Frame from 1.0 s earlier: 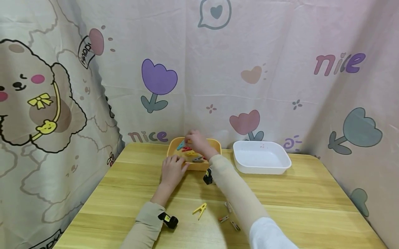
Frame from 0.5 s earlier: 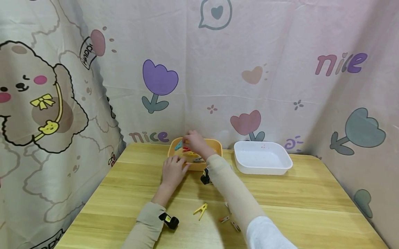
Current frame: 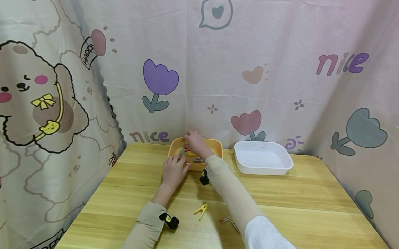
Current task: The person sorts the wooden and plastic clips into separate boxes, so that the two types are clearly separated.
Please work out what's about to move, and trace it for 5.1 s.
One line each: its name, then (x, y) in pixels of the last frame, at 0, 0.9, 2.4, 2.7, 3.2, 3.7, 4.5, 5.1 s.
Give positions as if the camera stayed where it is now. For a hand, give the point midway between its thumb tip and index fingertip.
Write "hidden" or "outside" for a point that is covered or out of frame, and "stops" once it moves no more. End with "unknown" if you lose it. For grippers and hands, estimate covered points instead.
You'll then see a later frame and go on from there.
right hand: (178, 144) (183, 143) (197, 156) (197, 162) (196, 173) (196, 188) (197, 210) (199, 211)

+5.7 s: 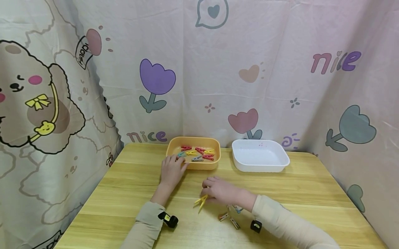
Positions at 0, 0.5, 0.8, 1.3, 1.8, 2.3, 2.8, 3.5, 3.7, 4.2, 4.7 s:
yellow plastic clip: (201, 202) (204, 190) (206, 183) (208, 173) (208, 163) (206, 157) (203, 151) (196, 147) (194, 147) (190, 150) (189, 154)
right hand: (199, 202) (202, 192) (204, 184) (206, 174) (207, 164) (204, 158) (201, 152) (195, 148) (194, 148) (189, 150) (187, 149)

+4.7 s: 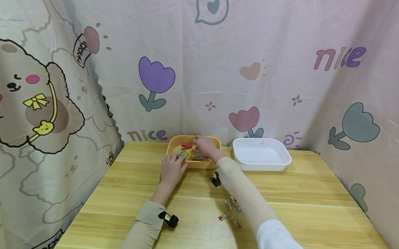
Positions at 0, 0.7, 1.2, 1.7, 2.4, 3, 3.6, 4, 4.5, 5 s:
left hand: (182, 162) (183, 162) (182, 162) (182, 162) (182, 161) (184, 161) (197, 168) (204, 176) (207, 182) (210, 180)
right hand: (187, 148) (193, 144) (205, 142) (216, 142) (235, 148) (253, 154) (264, 161) (265, 164) stops

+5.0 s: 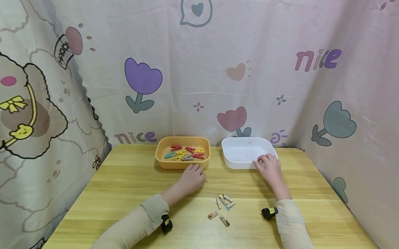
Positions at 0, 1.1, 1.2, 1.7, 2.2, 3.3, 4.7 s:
wooden clip with dark tip: (204, 181) (214, 169) (216, 166) (223, 154) (229, 148) (236, 143) (233, 153)
left hand: (199, 180) (210, 171) (211, 169) (219, 157) (226, 148) (234, 142) (229, 146)

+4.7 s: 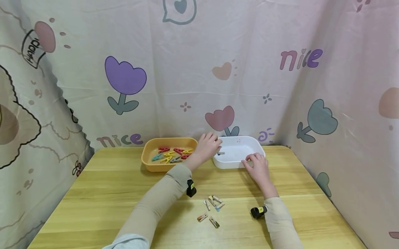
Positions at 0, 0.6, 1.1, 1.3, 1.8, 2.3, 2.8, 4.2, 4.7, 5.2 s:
wooden clip with orange tip: (203, 217) (203, 217) (203, 217) (203, 217) (203, 217) (203, 217) (203, 218) (212, 197) (215, 182) (213, 163)
left hand: (217, 146) (210, 155) (205, 168) (204, 174) (202, 192) (200, 213) (197, 224) (206, 199) (209, 183) (207, 165)

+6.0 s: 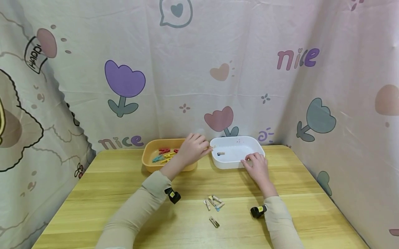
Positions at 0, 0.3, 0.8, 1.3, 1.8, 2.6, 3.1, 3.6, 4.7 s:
wooden clip with orange tip: (211, 148) (212, 144) (215, 140) (216, 139) (216, 141) (218, 155) stops
left hand: (206, 149) (209, 145) (210, 142) (211, 140) (211, 142) (214, 142) (215, 143) (211, 147) (202, 166)

